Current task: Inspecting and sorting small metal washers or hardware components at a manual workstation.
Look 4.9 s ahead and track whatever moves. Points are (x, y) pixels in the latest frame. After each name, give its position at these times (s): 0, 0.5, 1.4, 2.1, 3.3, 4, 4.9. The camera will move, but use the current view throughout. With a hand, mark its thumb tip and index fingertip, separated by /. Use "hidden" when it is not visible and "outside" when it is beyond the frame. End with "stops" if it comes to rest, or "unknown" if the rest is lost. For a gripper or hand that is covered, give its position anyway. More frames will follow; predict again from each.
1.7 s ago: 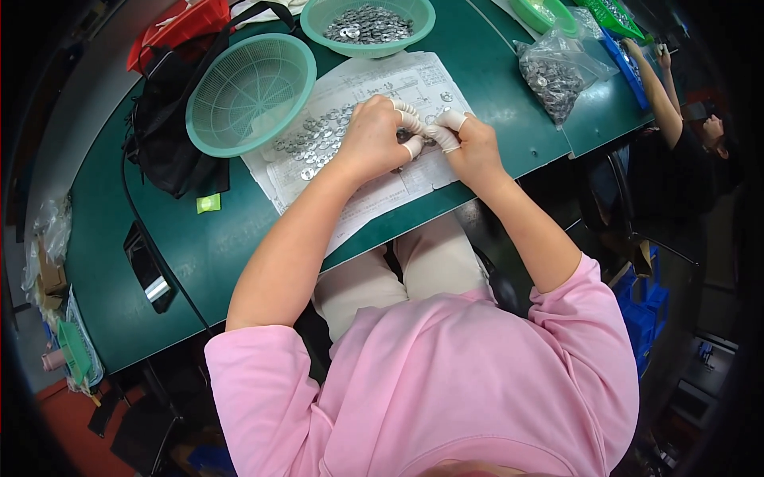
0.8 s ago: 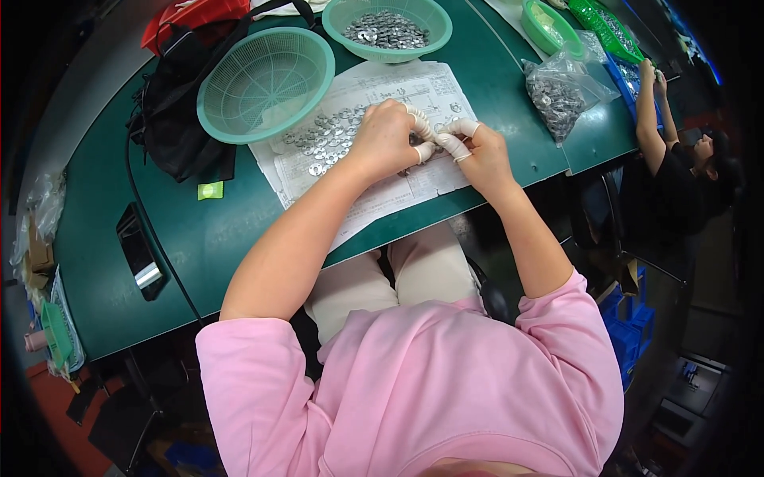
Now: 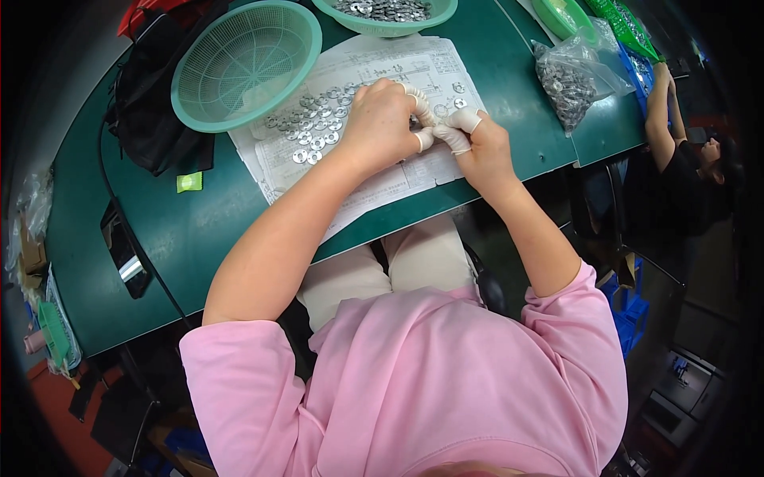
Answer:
small silver washer: hidden hidden (417, 145) (417, 145) (417, 145) (417, 145) (437, 132)
small silver washer: hidden hidden hidden hidden (438, 108) (459, 102) (458, 102)
left hand: (427, 132)/(427, 125) (425, 131)/(424, 124) (419, 131)/(421, 124) (422, 131)/(421, 120) (424, 117)/(421, 112) (430, 124)/(424, 114) (433, 132)/(421, 115)
right hand: (439, 125)/(447, 123) (437, 119)/(445, 118) (429, 113)/(436, 112) (430, 112)/(436, 111) (428, 122)/(435, 120) (455, 112)/(455, 113) (441, 130)/(448, 127)

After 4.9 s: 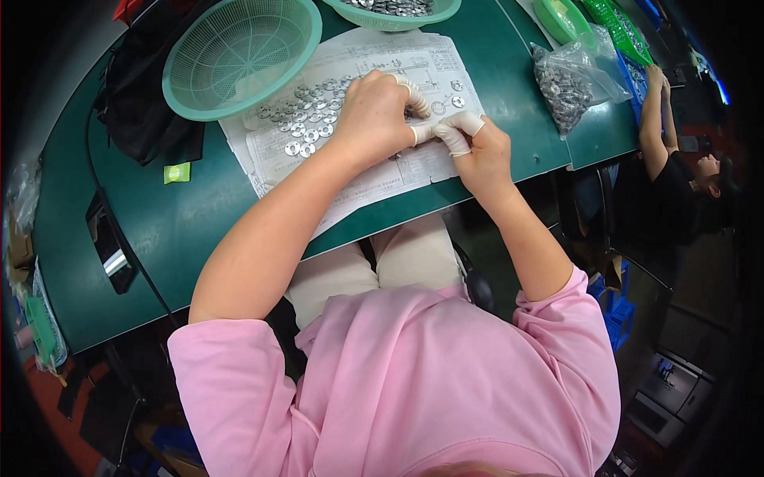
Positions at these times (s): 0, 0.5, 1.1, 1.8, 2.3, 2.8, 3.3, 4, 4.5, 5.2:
left hand: (429, 130)/(418, 112) (430, 131)/(423, 113) (429, 136)/(432, 121) stops
right hand: (437, 128)/(444, 125) (442, 127)/(446, 123) (441, 129)/(446, 122) (439, 122)/(450, 118) (436, 121)/(452, 125) (434, 122)/(450, 124) (440, 122)/(445, 113) (438, 125)/(449, 123) (435, 122)/(448, 120) (452, 112)/(457, 115)

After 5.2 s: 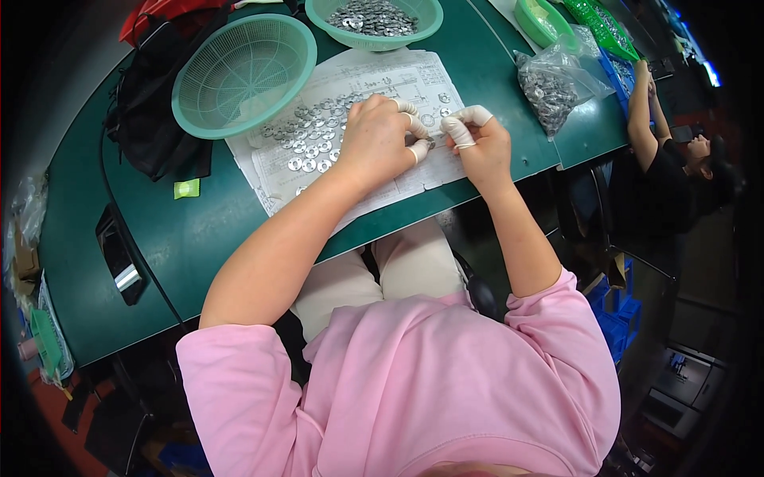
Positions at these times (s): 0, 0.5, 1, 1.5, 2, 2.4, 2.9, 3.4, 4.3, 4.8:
thin metal pick tool: (438, 135) (447, 136) (455, 138) (452, 127) (447, 129) (448, 130) (434, 139) (436, 141) (440, 145) hidden
left hand: (421, 144)/(420, 136) (418, 140)/(418, 131) (482, 159)/(496, 150) (522, 463)/(560, 423) (468, 261)/(470, 245) (407, 154)/(410, 126) (406, 140)/(409, 130) (417, 152)/(420, 138) stops
right hand: (442, 123)/(446, 126) (453, 114)/(453, 122) (457, 112)/(456, 121) (457, 104)/(452, 112) (453, 108)/(450, 116) (447, 109)/(447, 117) (433, 123)/(435, 124) (431, 130)/(438, 128) (438, 128)/(445, 132) (434, 136)/(443, 136)

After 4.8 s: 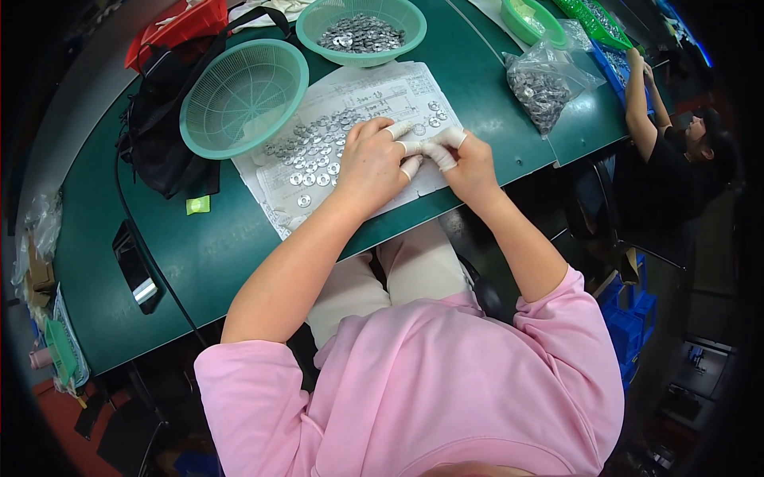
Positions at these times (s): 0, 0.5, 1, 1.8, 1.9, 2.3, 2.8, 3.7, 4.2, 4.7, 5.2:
left hand: (414, 159)/(417, 149) (414, 157)/(419, 146) (405, 149)/(414, 141) (403, 148)/(412, 139) (401, 146)/(411, 138) (407, 149)/(415, 138) (413, 158)/(415, 140) (409, 158)/(412, 148) (402, 152)/(403, 139) (394, 151)/(397, 138) unknown
right hand: (426, 145)/(435, 144) (423, 144)/(434, 142) (426, 130)/(431, 135) (417, 137)/(425, 134) (420, 133)/(427, 132) (424, 128)/(427, 132) (411, 137)/(415, 131) (417, 124)/(421, 120) (413, 125)/(418, 122) (405, 121)/(412, 120) (404, 118)/(410, 115)

